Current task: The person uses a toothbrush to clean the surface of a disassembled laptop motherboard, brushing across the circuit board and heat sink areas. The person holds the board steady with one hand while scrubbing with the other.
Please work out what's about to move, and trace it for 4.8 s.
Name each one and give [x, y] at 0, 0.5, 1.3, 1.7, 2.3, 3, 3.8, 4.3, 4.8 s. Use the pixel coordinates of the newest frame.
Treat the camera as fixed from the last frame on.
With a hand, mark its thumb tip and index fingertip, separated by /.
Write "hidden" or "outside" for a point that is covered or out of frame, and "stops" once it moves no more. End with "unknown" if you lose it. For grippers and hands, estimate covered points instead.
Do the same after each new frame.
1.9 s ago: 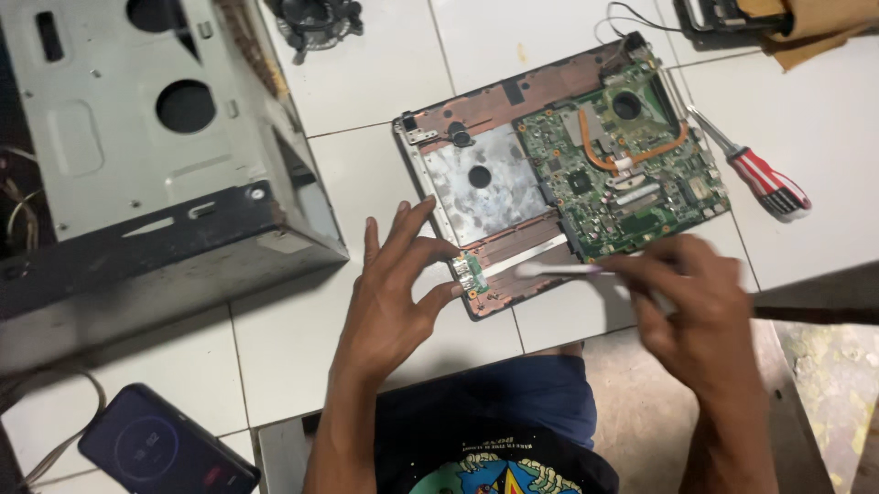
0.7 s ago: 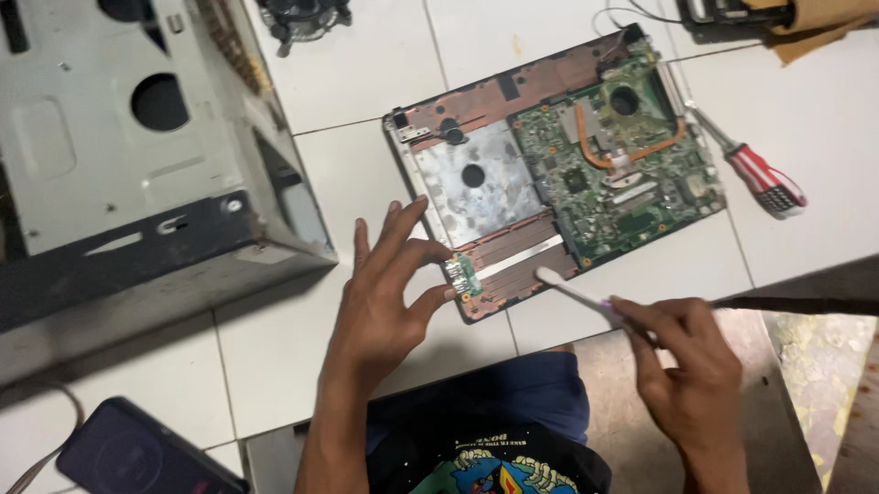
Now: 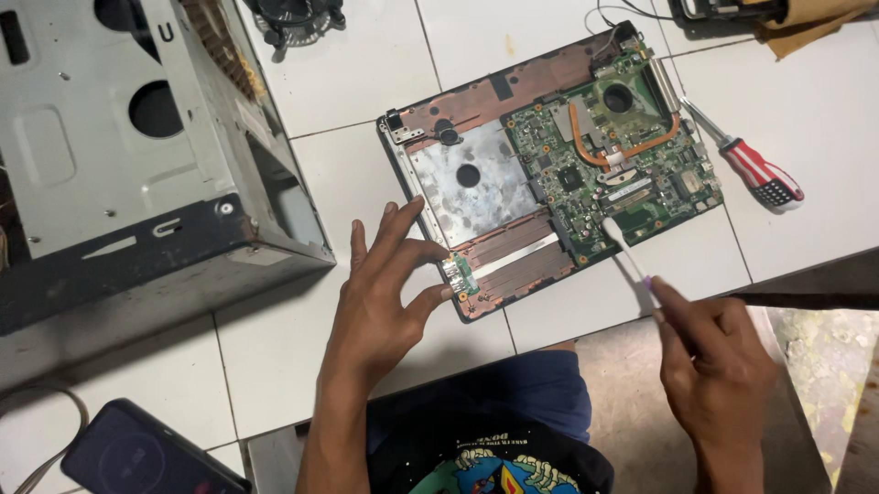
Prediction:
white and purple toothbrush: [637, 268] [638, 267] [628, 254] [620, 264] [588, 233] [617, 248] [612, 198] [600, 177] [584, 176]
left hand: [450, 285]/[444, 269] [443, 284]/[448, 259] [547, 274]/[553, 279] [549, 283]/[563, 236] [544, 285]/[565, 239] stops
right hand: [665, 314]/[662, 282] [653, 319]/[653, 286] [638, 299]/[642, 266] [645, 307]/[629, 275] [599, 286]/[593, 249] [637, 295]/[632, 260] [630, 244]/[628, 207] [618, 219]/[614, 186] [587, 232]/[589, 186]

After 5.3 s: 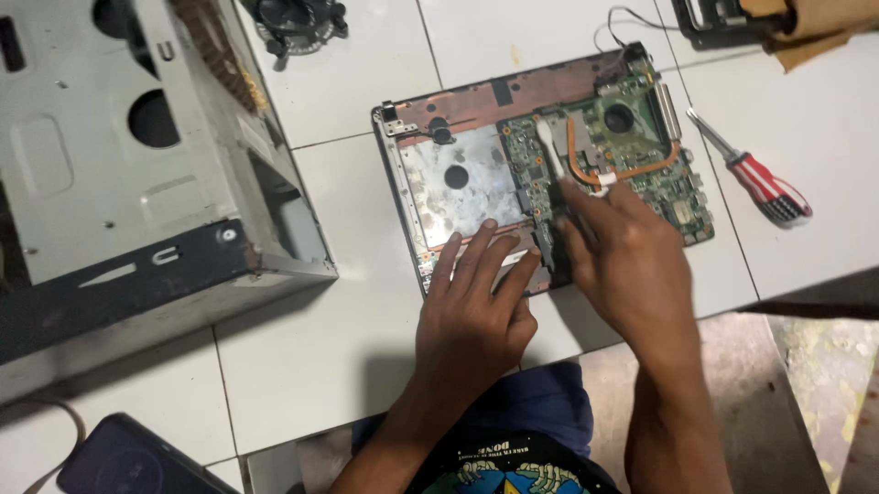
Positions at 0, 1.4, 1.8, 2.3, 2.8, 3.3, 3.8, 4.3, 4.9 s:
white and purple toothbrush: [559, 169] [606, 98] [604, 103] [638, 202] [666, 268] [621, 301] [694, 322] [635, 300] [668, 283]
left hand: [504, 299]/[535, 257] [518, 302]/[535, 259] [518, 304]/[537, 260] [514, 301]/[534, 259] [510, 299]/[534, 258] [516, 300]/[538, 261] [515, 310]/[536, 268] [520, 306]/[541, 265] [523, 306]/[548, 265]
right hand: [567, 223]/[563, 180] [644, 106]/[623, 87] [645, 121]/[626, 89] [687, 230]/[661, 198] [687, 322]/[680, 289] [625, 351]/[633, 308] [704, 358]/[709, 326] [682, 320]/[661, 307] [705, 292]/[694, 279]

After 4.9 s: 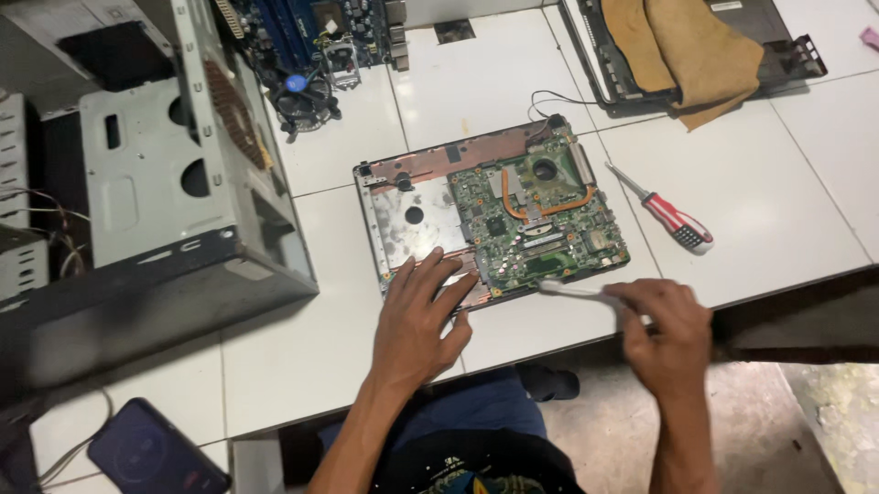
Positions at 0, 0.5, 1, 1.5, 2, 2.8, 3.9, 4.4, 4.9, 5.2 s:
white and purple toothbrush: [591, 295] [610, 273] [609, 283] [609, 276] [613, 261] [607, 301] [602, 282] [604, 280] [618, 283] [638, 293]
left hand: [463, 312]/[479, 276] [479, 297]/[480, 269] [480, 301]/[478, 273] [471, 305]/[467, 264] [474, 317]/[471, 261] [483, 310]/[472, 265] [488, 306]/[478, 265] [484, 298]/[476, 262] stops
right hand: [624, 303]/[607, 289] [644, 282]/[623, 272] [646, 282]/[632, 278] [630, 275]/[626, 272] [631, 265]/[628, 262] [621, 339]/[618, 314] [622, 338]/[614, 297] [627, 323]/[614, 295] [645, 322]/[631, 293] [676, 330]/[661, 305]

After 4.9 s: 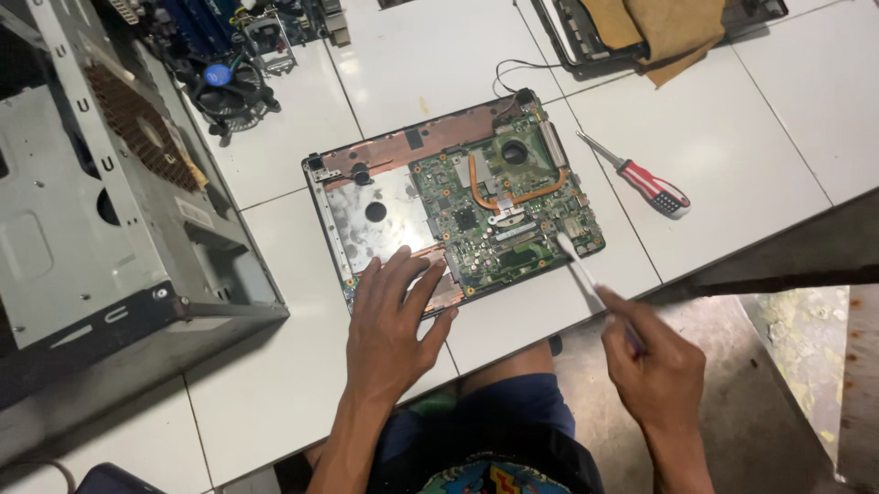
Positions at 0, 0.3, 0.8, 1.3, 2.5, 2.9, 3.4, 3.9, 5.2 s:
white and purple toothbrush: [589, 280] [609, 286] [596, 249] [569, 240] [589, 232] [610, 263] [588, 286] [551, 286] [472, 279]
right hand: [616, 319]/[603, 290] [647, 324]/[632, 299] [625, 289]/[610, 262] [597, 278]/[582, 267] [600, 280]/[591, 257] [628, 309]/[621, 273] [606, 326]/[604, 292] [578, 323]/[566, 295] [499, 326]/[482, 293]

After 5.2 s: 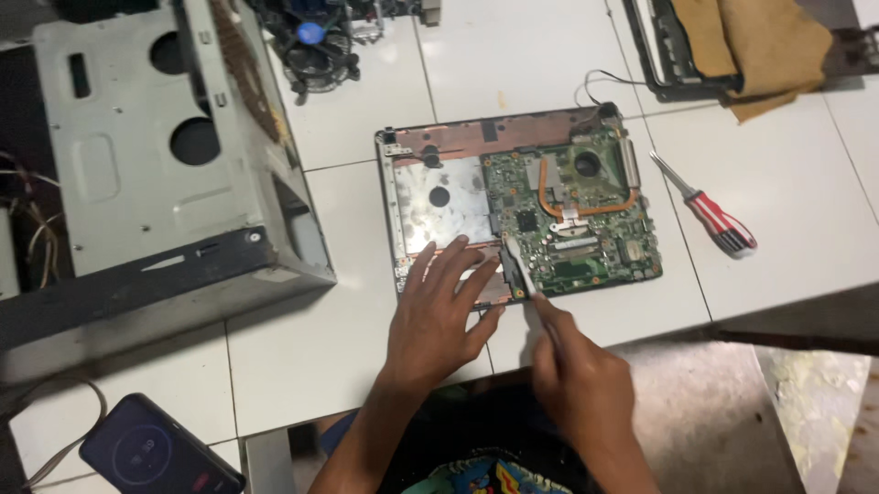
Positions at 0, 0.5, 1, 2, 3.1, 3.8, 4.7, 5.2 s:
white and purple toothbrush: [529, 284] [528, 306] [541, 311] [542, 296] [542, 327] [556, 307] [562, 299] [559, 262]
right hand: [549, 337]/[538, 300] [528, 378]/[532, 319] [541, 381]/[543, 329] [549, 369]/[545, 314] [560, 403]/[552, 336] [593, 373]/[574, 318] [591, 356]/[579, 315] [590, 320]/[575, 272]

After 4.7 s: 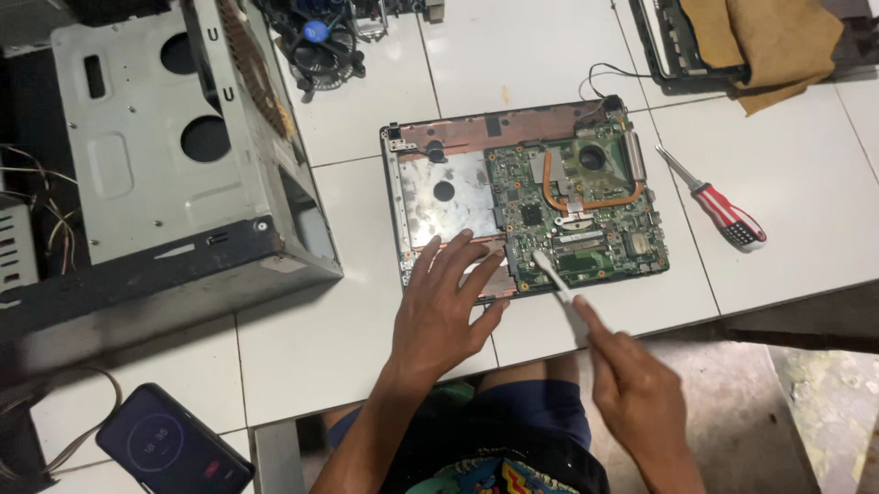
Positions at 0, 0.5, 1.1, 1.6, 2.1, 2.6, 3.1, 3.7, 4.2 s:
white and purple toothbrush: [566, 292] [563, 256] [537, 234] [534, 193] [559, 164] [558, 161] [552, 169] [594, 243] [601, 238]
right hand: [596, 350]/[583, 308] [594, 314]/[578, 265] [560, 297]/[542, 247] [554, 246]/[540, 208] [591, 208]/[567, 178] [575, 197]/[558, 170] [568, 220]/[555, 181] [606, 303]/[604, 256] [622, 297]/[613, 250]

